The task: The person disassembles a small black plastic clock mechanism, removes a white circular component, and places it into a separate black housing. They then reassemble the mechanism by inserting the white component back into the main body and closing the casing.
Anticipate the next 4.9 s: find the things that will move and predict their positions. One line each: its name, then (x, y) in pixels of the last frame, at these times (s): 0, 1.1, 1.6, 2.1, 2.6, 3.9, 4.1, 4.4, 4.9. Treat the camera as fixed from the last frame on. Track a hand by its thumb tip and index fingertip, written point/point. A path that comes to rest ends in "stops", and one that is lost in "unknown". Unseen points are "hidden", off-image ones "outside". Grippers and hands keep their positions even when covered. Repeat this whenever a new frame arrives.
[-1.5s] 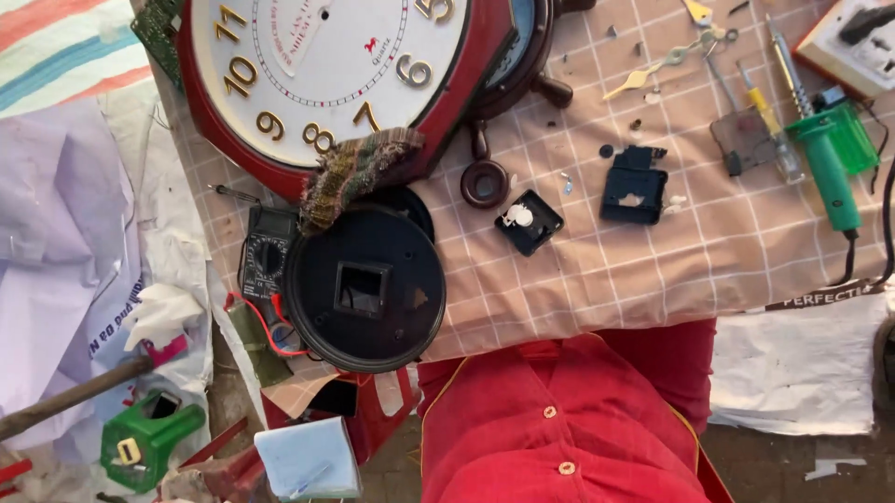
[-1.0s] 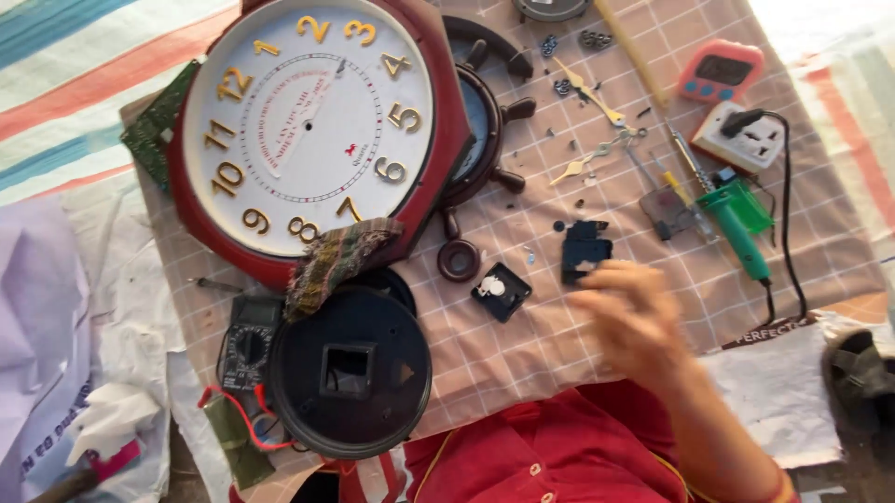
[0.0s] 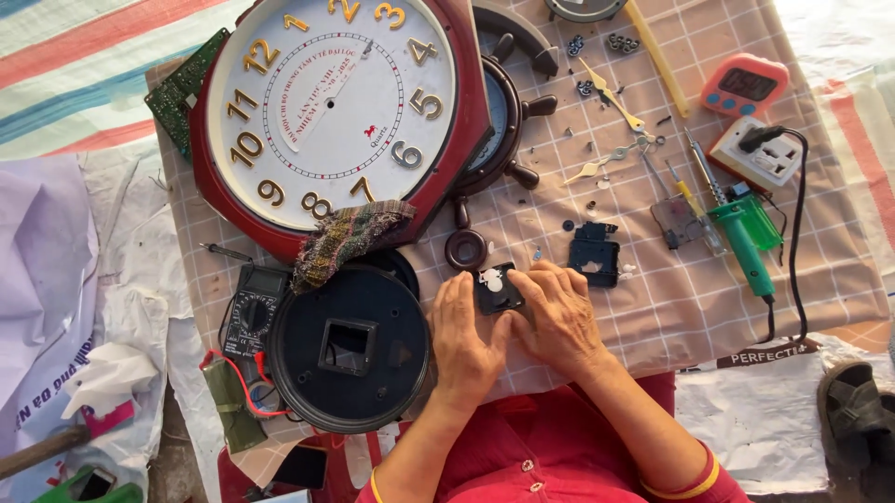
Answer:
black clock mechanism body with gears and coil: (498, 288) (495, 288) (502, 288) (503, 284) (511, 305) (490, 292) (493, 295) stops
left hand: (510, 314)/(468, 277) (501, 313)/(471, 276) (500, 313)/(477, 277) (488, 316)/(478, 279) (466, 316)/(472, 281) (507, 320)/(458, 272) stops
right hand: (507, 309)/(511, 270) (540, 262)/(540, 261) (529, 312)/(521, 267) (505, 315)/(497, 257) (516, 337)/(507, 269) (524, 316)/(515, 291) stops

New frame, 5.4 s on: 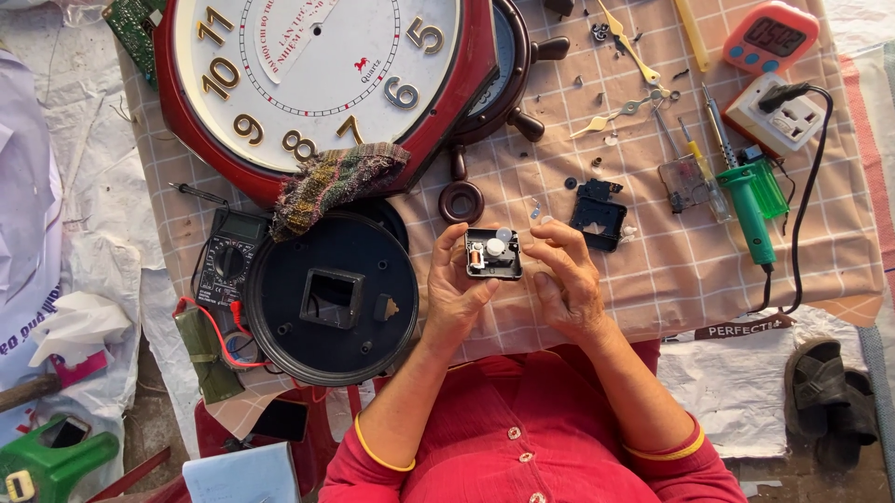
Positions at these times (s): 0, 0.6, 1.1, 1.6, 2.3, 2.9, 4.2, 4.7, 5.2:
black clock mechanism body with gears and coil: (492, 253) (496, 255) (495, 256) (501, 259) (496, 261) (501, 270) (474, 255) (491, 248) (493, 246)
flat translucent white gear: (505, 236) (507, 236) (507, 237) (510, 238) (513, 241) (520, 253) (547, 222) stops
left hand: (502, 284)/(465, 224) (504, 284)/(467, 224) (505, 287)/(468, 226) (510, 290)/(475, 231) (501, 290)/(472, 228) (501, 301)/(482, 235) (496, 280)/(449, 232) (509, 272)/(464, 233) (503, 271)/(467, 225)
right hand: (539, 274)/(525, 247) (528, 281)/(513, 256) (561, 263)/(540, 245) (539, 280)/(518, 261) (558, 260)/(538, 246) (523, 256)/(517, 249) (537, 260)/(523, 253) (578, 246)/(589, 214) (590, 254)/(610, 194)

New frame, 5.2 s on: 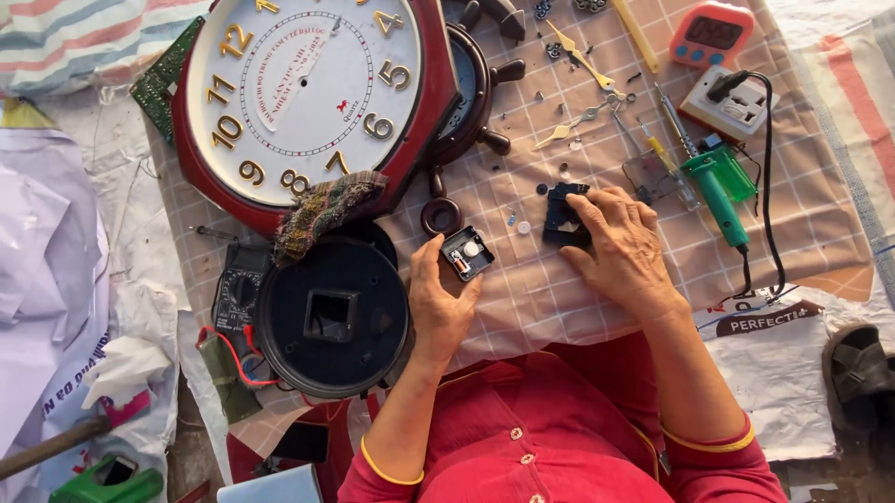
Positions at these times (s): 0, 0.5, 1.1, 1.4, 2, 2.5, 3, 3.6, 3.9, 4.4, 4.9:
black clock mechanism body with gears and coil: (466, 253) (466, 254) (463, 260) (465, 257) (471, 252) (464, 254) (464, 254) (469, 253) (473, 253) (449, 262) (453, 255)
black plastic mechanism cover: (566, 224) (560, 248) (550, 272) (556, 274) (565, 266) (566, 262) (570, 271) (579, 260) (581, 259) (592, 259) (592, 257)
left hand: (481, 276)/(441, 236) (477, 277)/(435, 239) (481, 275)/(440, 240) (486, 271)/(440, 234) (491, 271)/(446, 227) (533, 305)/(520, 277) (567, 303)/(550, 260) (478, 280)/(448, 232) (481, 280)/(451, 227) (462, 295)/(430, 225) (456, 293)/(425, 223)
right hand: (563, 252)/(571, 195) (566, 276)/(571, 216) (573, 284)/(554, 242) (591, 271)/(552, 248) (600, 262)/(558, 247) (568, 293)/(575, 243) (572, 299)/(581, 247) (580, 288)/(591, 240) (582, 286)/(592, 240) stops

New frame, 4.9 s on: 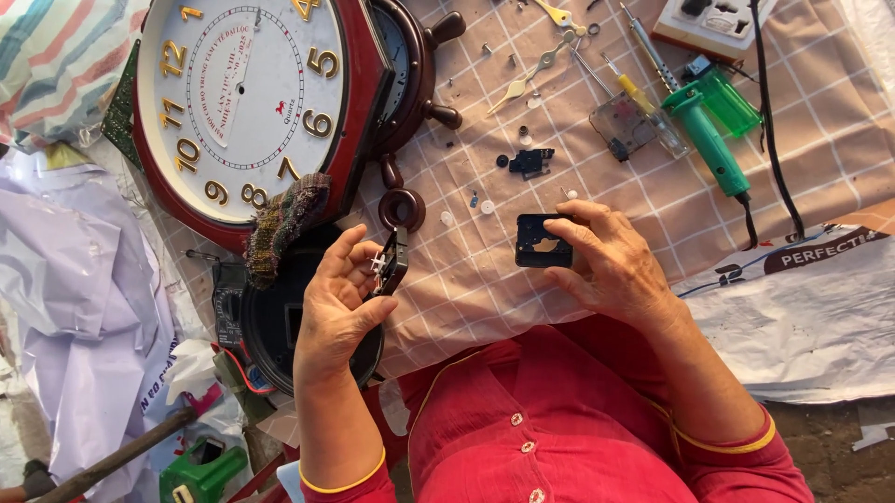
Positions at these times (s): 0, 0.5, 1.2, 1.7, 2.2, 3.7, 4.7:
black clock mechanism body with gears and coil: (390, 261) (417, 255) stops
black plastic mechanism cover: (544, 240) (563, 235) (579, 207) (513, 265) (507, 261) stops
left hand: (399, 301)/(361, 230) (436, 276)/(391, 234) (432, 276)/(394, 235) (473, 285)/(504, 263) (492, 269)/(510, 256) stops
right hand: (541, 269)/(548, 220) (593, 261)/(570, 213) (633, 201)/(578, 187) (521, 302)/(520, 246) (558, 258)/(549, 224) (600, 190)/(585, 177) (578, 209)/(573, 200)

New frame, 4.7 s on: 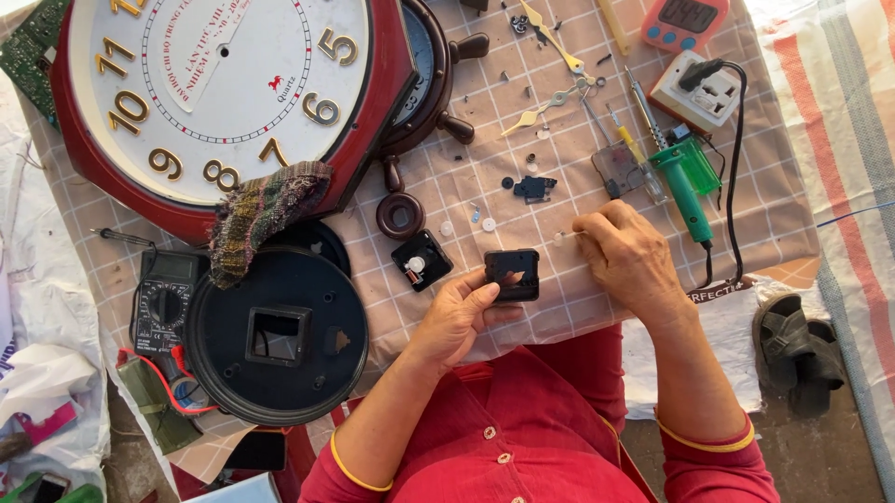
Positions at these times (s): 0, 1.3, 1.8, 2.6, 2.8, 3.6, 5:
small white gear with shaft: (573, 233) (566, 244) (539, 257) (498, 277) (506, 277) (506, 279) (506, 293)
left hand: (499, 285)/(514, 269) (484, 278)/(497, 259) (496, 279)/(510, 262) (496, 283)/(509, 267) (496, 282)/(509, 266) (495, 285)/(509, 268) (495, 294)/(513, 283)
right hand: (578, 235)/(575, 227) (575, 254)/(556, 244) (507, 282)/(485, 265) (509, 270)/(501, 268) (514, 275)/(507, 268) (520, 283)/(508, 265) (534, 282)/(525, 261)

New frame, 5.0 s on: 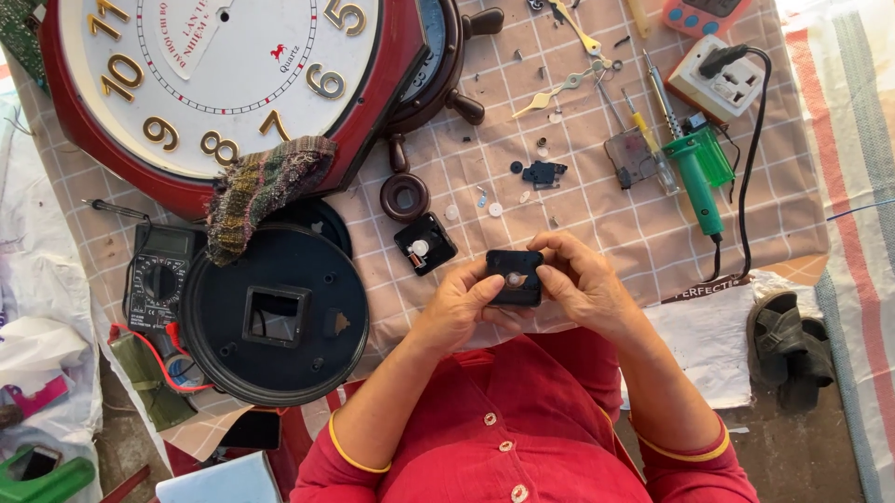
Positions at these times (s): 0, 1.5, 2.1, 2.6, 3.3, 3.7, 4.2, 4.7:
black plastic mechanism cover: (513, 277) (531, 301) (514, 281) (506, 274) (520, 279) (528, 278) (531, 273) (520, 262)
small white gear with shaft: (513, 279) (528, 302) (514, 284) (504, 276) (520, 282) (528, 281) (531, 275) (522, 268)
tiny white gear: (524, 197) (524, 197) (524, 197) (524, 196) (579, 233) (575, 234) (585, 233) (551, 278)
left hand: (502, 280)/(521, 270) (506, 297)/(532, 293) (494, 285)/(518, 275) (488, 277)/(509, 266) (503, 283)/(522, 274) (510, 279)/(528, 270) (515, 275)/(532, 264) (506, 277)/(521, 258)
right hand: (541, 269)/(533, 248) (539, 293)/(546, 311) (555, 220)/(544, 211) (528, 213)/(528, 205) (579, 239)/(584, 238) (582, 236)/(576, 237) (595, 236)/(585, 232) (561, 271)/(545, 266)

